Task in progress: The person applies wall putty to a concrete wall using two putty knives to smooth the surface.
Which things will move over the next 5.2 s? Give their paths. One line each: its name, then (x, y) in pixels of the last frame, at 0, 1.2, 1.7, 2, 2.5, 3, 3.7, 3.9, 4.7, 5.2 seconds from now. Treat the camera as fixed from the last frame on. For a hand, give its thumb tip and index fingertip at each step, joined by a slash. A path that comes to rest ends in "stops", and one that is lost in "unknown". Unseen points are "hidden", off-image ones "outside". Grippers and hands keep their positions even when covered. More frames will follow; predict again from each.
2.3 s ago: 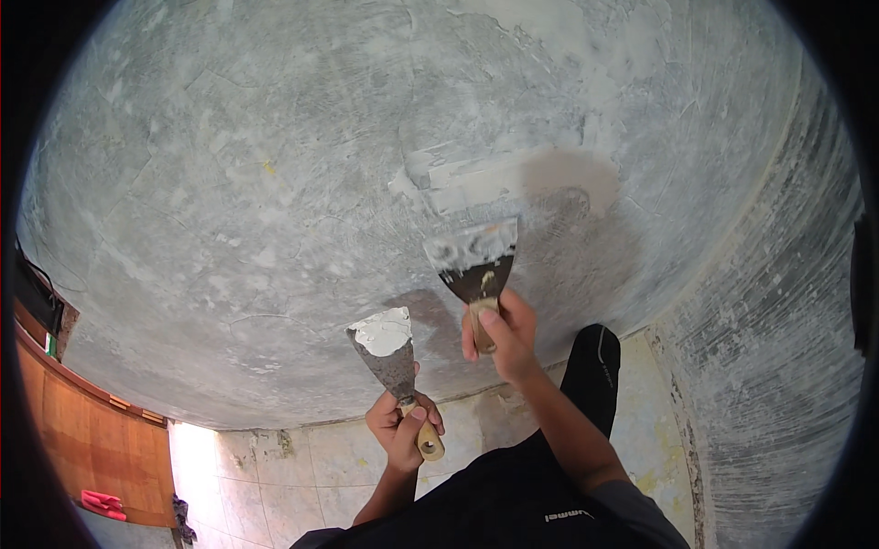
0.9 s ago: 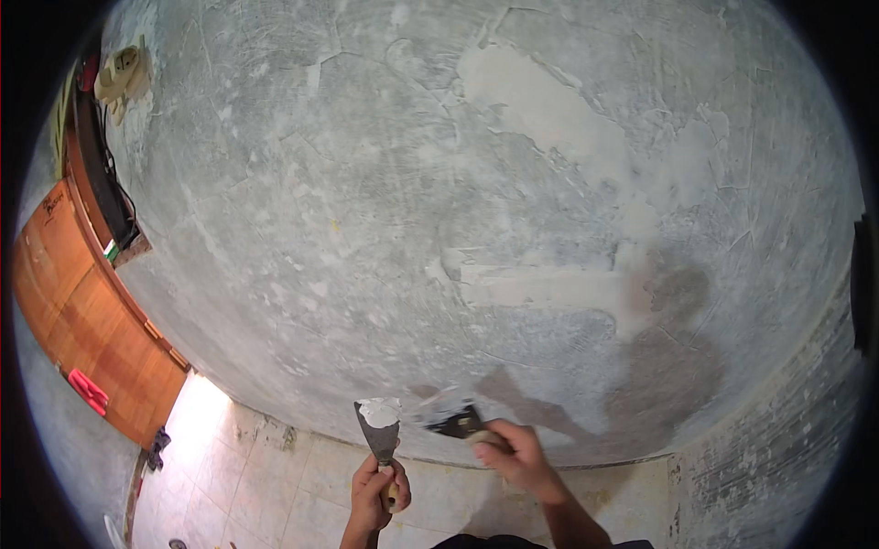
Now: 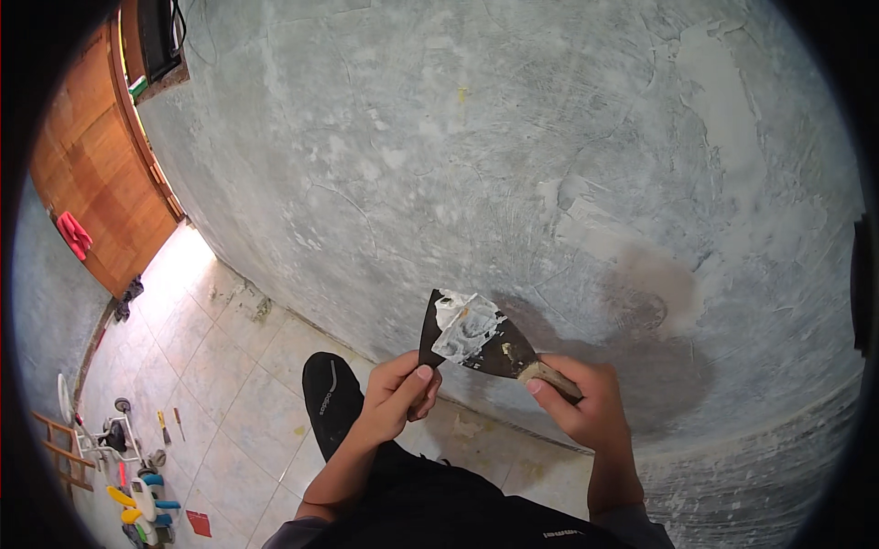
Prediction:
narrow putty knife with yellowish handle and blob of white putty: (433, 346) (461, 332) (467, 321) (470, 322) (472, 317) (475, 286) (495, 271) (496, 279) (463, 266) (474, 266)
wide putty-smeared knife with wooden handle: (508, 354) (734, 158) (755, 142) (760, 166) (741, 150) (750, 154) (645, 277) (617, 265) (769, 183) (729, 143)
left hand: (426, 366)/(432, 389) (443, 355)/(473, 347) (450, 342)/(478, 337) (452, 343)/(480, 336) (455, 338)/(486, 326) (458, 313)/(493, 294) (481, 297)/(497, 321) (485, 303)/(496, 333) (449, 291)/(484, 273) (463, 292)/(496, 275)
right hand: (535, 386)/(537, 368) (763, 220)/(768, 188) (791, 194)/(787, 156) (789, 214)/(787, 178) (782, 204)/(777, 168) (787, 209)/(783, 174) (693, 324)/(695, 268) (665, 317)/(668, 264) (794, 232)/(795, 192) (780, 204)/(780, 169)

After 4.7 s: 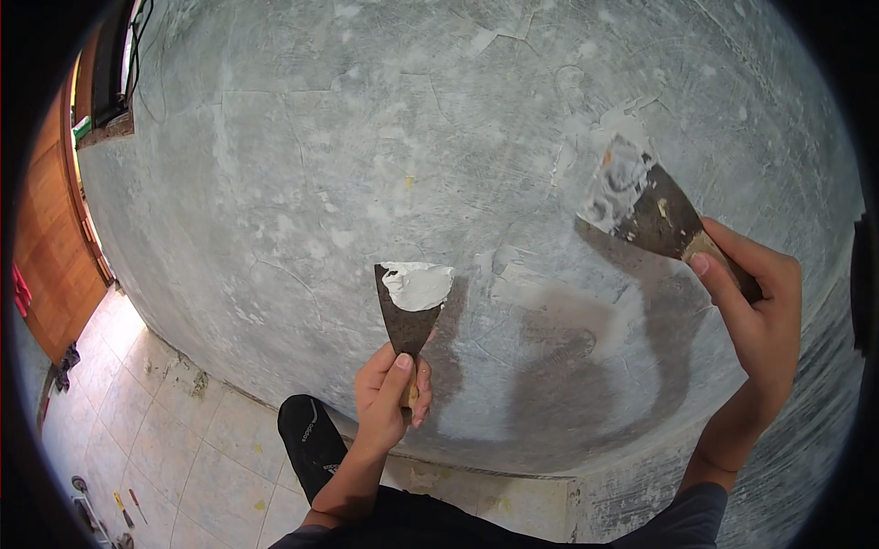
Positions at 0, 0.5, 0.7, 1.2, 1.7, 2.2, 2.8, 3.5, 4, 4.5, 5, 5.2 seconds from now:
narrow putty knife with yellowish handle and blob of white putty: (409, 329) (419, 328) (423, 333) (421, 330) (424, 333) (450, 338) (443, 333) (451, 336) stops
wide putty-smeared knife with wooden handle: (668, 221) (631, 198) (661, 225) (618, 207) (651, 214) (546, 315) (648, 214) (632, 178) (643, 158) (645, 159) (634, 157) (648, 157)
left hand: (401, 353)/(427, 333) (414, 353)/(438, 333) (418, 358)/(443, 336) (419, 356)/(443, 334) (418, 358)/(445, 335) (447, 358)/(468, 362) (435, 358)/(459, 365) (443, 360)/(469, 345) stops
right hand: (692, 254)/(692, 221) (676, 238)/(677, 207) (692, 256)/(692, 231) (668, 244)/(669, 215) (686, 245)/(690, 216) (593, 344)/(593, 305) (685, 258)/(685, 224) (671, 214)/(671, 188) (683, 184)/(682, 161) (686, 181)/(684, 156) (669, 173)/(672, 164) (685, 176)/(700, 184)

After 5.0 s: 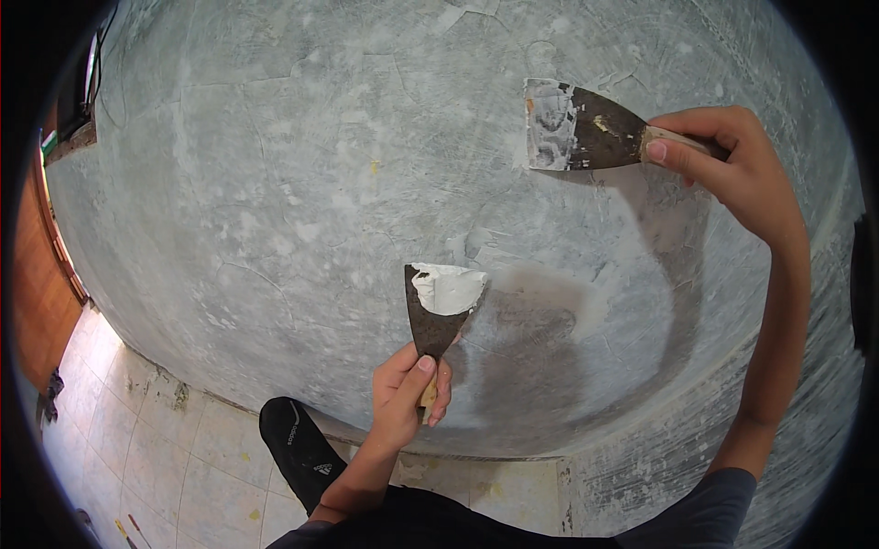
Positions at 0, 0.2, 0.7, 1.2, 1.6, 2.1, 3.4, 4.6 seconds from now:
narrow putty knife with yellowish handle and blob of white putty: (434, 331) (428, 329) (428, 330) (432, 327) hidden hidden (423, 332) (416, 332)
wide putty-smeared knife with wooden handle: (613, 135) (626, 135) (614, 134) (616, 159) (649, 173) (644, 181) (581, 210) (574, 218)
right hand: (650, 150)/(651, 142) (665, 154)/(680, 162) (656, 152)/(667, 159) (660, 178)/(665, 181) (685, 189)/(686, 193) (673, 200)/(684, 213) (613, 239)/(638, 270) (615, 245)/(637, 267)

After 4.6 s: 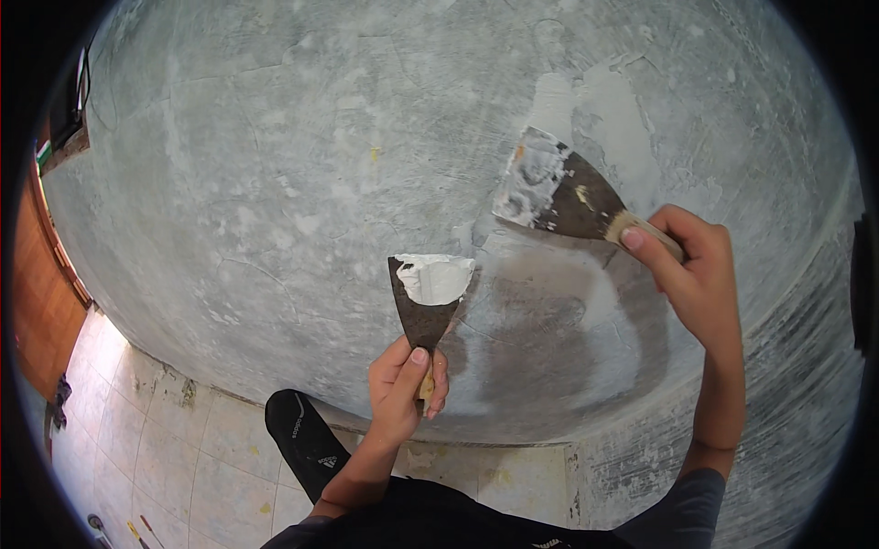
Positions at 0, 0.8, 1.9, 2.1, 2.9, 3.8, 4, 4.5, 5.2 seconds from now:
narrow putty knife with yellowish handle and blob of white putty: (424, 324) (416, 328) (422, 330) (428, 331) (414, 327) (412, 327) (416, 326) (436, 331) (405, 324)
wide putty-smeared knife with wooden handle: (586, 206) (611, 239) (593, 341) (592, 350) (596, 255) (570, 269) (571, 296) (536, 318) (560, 247)
left hand: (418, 348)/(445, 326) (411, 352)/(439, 327) (416, 352)/(441, 328) (421, 352)/(446, 330) (407, 349)/(434, 332) (407, 349)/(434, 330) (410, 347)/(437, 331) (427, 349)/(447, 366) (401, 343)/(424, 320)
right hand: (630, 234)/(652, 257) (634, 262)/(643, 286) (633, 353)/(672, 335) (629, 358)/(670, 337) (626, 286)/(643, 306) (598, 298)/(622, 315) (598, 325)/(621, 337) (571, 344)/(597, 345) (592, 275)/(611, 285)

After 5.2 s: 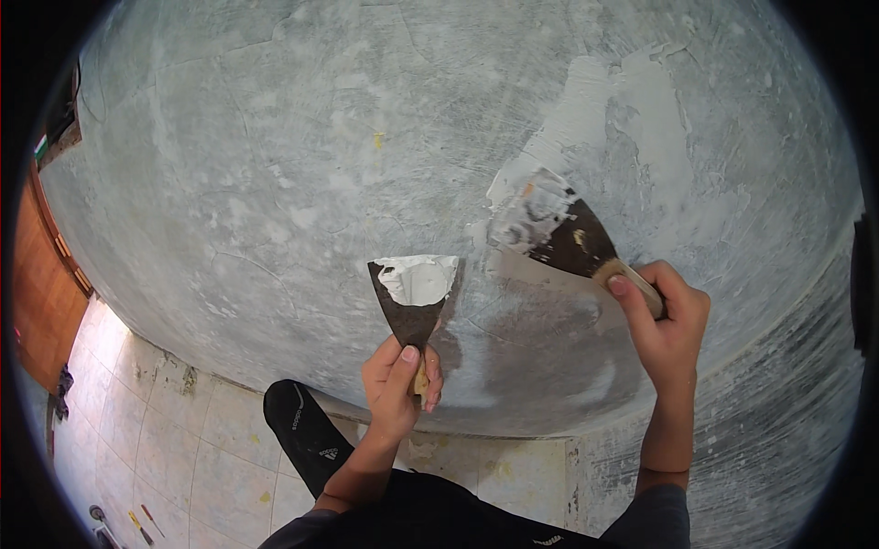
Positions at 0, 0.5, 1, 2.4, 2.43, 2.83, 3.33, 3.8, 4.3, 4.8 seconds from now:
wide putty-smeared knife with wooden handle: (582, 247) (566, 233) (569, 231) (577, 280) (566, 277) (601, 265) (610, 258) (607, 260) (608, 265) (580, 284)
right hand: (615, 280)/(634, 292) (603, 272)/(625, 288) (606, 272)/(628, 292) (613, 305)/(630, 312) (606, 300)/(624, 307) (629, 296)/(644, 303) (636, 287)/(652, 298) (638, 296)/(650, 312) (636, 305)/(647, 322) (613, 314)/(634, 325)

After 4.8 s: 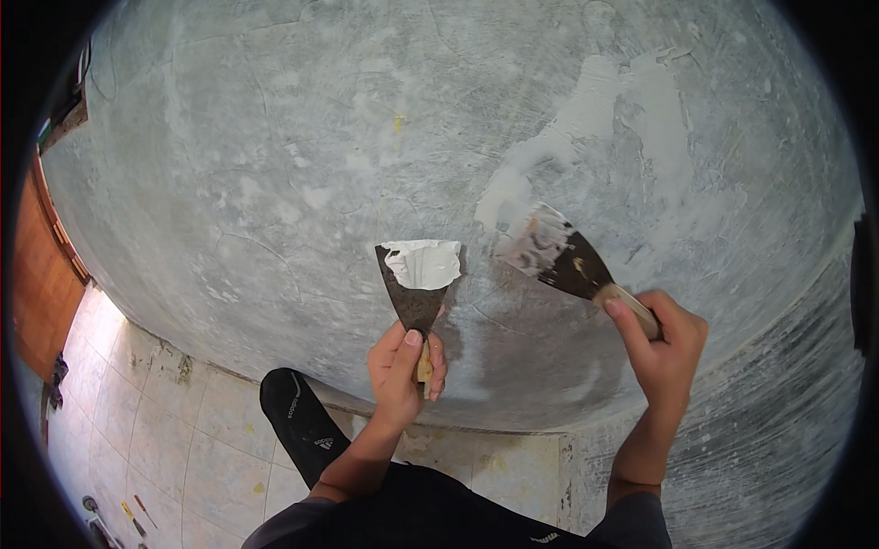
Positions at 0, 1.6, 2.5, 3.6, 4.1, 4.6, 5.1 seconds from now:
narrow putty knife with yellowish handle and blob of white putty: (418, 310) (391, 302) hidden (383, 306) (387, 310) (428, 317) (401, 309)
wide putty-smeared knife with wooden handle: (581, 272) (583, 280) (592, 268) (570, 239) (573, 236) (547, 314) (566, 253)
left hand: (409, 329)/(436, 308) (381, 320)/(410, 293) unknown
right hand: (613, 301)/(633, 313) (613, 307)/(641, 313) (620, 291)/(647, 297) (605, 253)/(635, 273) (610, 256)/(637, 278) (585, 334)/(610, 336) (606, 280)/(628, 294)

